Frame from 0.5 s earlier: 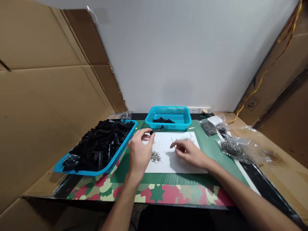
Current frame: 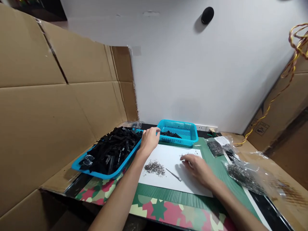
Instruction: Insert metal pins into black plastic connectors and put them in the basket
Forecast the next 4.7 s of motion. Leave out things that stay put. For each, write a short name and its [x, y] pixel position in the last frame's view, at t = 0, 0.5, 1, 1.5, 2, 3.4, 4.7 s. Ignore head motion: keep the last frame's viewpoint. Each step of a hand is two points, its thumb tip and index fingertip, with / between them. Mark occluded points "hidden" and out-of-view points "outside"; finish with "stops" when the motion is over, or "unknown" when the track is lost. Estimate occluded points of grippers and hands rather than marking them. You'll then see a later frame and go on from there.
black plastic connector: hidden hidden hidden hidden [118, 140] [173, 169] [174, 170]
left hand: [159, 133]/[161, 132] [122, 147]/[120, 151] [120, 154]/[116, 154] [116, 157]/[114, 154] [123, 142]/[124, 135] [172, 174]/[177, 174] [174, 177]/[179, 179]
right hand: [184, 162]/[180, 163] [191, 165]/[190, 168] [191, 166]/[191, 170] [191, 164]/[191, 168] [191, 157]/[194, 163] [181, 172]/[181, 165] [179, 179]/[179, 176]

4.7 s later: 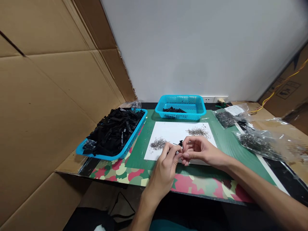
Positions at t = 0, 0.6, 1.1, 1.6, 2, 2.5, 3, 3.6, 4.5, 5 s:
thin metal pick tool: [176, 145] [176, 145] [176, 145] [176, 145] [176, 145] [176, 145] [176, 145] [187, 136] [193, 141] [179, 144]
black plastic connector: [179, 146] [179, 145] [178, 145] [186, 154] [186, 156] [186, 156] [185, 155] [185, 155] [181, 156] [158, 140]
left hand: [179, 153]/[185, 154] [180, 154]/[185, 153] [180, 154]/[183, 154] [185, 159]/[188, 153] [188, 163]/[191, 157] [188, 163]/[189, 156] [187, 162]/[188, 156] [186, 162]/[188, 156] [184, 158]/[187, 153] [154, 144]/[159, 142]
right hand: [185, 155]/[185, 151] [183, 150]/[184, 153] [185, 152]/[184, 156] [188, 146]/[196, 150] [189, 151]/[195, 156] [188, 149]/[193, 156] [189, 143]/[191, 147] [192, 141]/[193, 143] [187, 145]/[190, 150] [185, 146]/[188, 148]

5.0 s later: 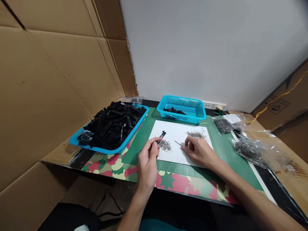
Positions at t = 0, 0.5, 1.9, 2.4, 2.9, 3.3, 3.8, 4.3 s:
black plastic connector: [160, 138] [157, 138] [165, 141] [165, 137] [170, 141] [172, 143] [167, 149] [176, 149]
left hand: [156, 142]/[160, 140] [158, 144]/[160, 146] [167, 147]/[168, 150] [164, 146]/[167, 146] [168, 150]/[167, 139] [170, 149]/[172, 139] [162, 145]/[169, 143] [173, 152]/[171, 146]
right hand: [183, 148]/[186, 150] [167, 152]/[165, 154] [173, 148]/[172, 149] [175, 147]/[174, 151] [175, 152]/[172, 158] [173, 152]/[173, 158] [176, 148]/[173, 151] [181, 146]/[180, 150]

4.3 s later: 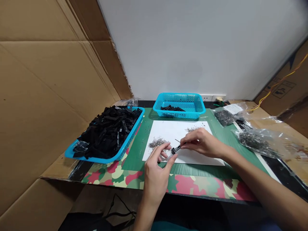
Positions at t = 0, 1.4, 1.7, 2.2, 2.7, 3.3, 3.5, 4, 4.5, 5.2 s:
black plastic connector: [177, 149] [172, 158] [173, 158] [173, 158] [172, 158] [159, 106] [160, 105] hidden hidden hidden
left hand: [173, 153]/[171, 146] [175, 159]/[178, 156] [175, 158]/[178, 155] [175, 158]/[179, 154] [174, 158]/[178, 154] [162, 107]/[163, 104] [162, 107]/[164, 104] [133, 113]/[134, 115] [113, 137]/[112, 142] [128, 126]/[122, 132]
right hand: [181, 146]/[181, 150] [176, 150]/[178, 149] [178, 151]/[179, 151] [179, 150]/[178, 154] [177, 150]/[177, 155] [183, 150]/[175, 147] [183, 149]/[178, 149] [187, 136]/[185, 138] [197, 133]/[199, 137] [199, 140]/[198, 142]

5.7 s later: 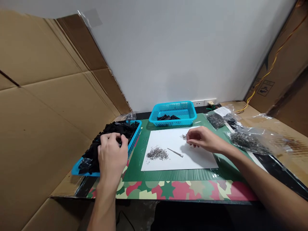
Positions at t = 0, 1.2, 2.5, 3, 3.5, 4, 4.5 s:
black plastic connector: [118, 140] [172, 158] [178, 162] [178, 161] [178, 161] [178, 161] [177, 164]
left hand: [124, 136]/[124, 140] [175, 160]/[177, 167] [178, 165]/[183, 165] [178, 162]/[182, 165] [177, 161]/[181, 167] [177, 162]/[182, 165] [179, 164]/[183, 164]
right hand: [188, 141]/[190, 144] [177, 158]/[178, 162] [185, 155]/[186, 159] [183, 155]/[186, 158] [184, 156]/[187, 160] [184, 156]/[190, 160] [184, 150]/[184, 152]

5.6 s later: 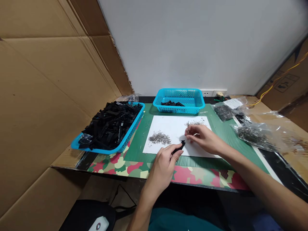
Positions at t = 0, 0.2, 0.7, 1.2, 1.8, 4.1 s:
thin metal pick tool: [189, 131] [190, 130] [187, 133] [195, 125] hidden hidden
right hand: [187, 136]/[186, 138] [186, 136]/[186, 138] [186, 139]/[185, 142] [190, 135]/[187, 134] [185, 143]/[185, 145] [174, 132]/[183, 140]

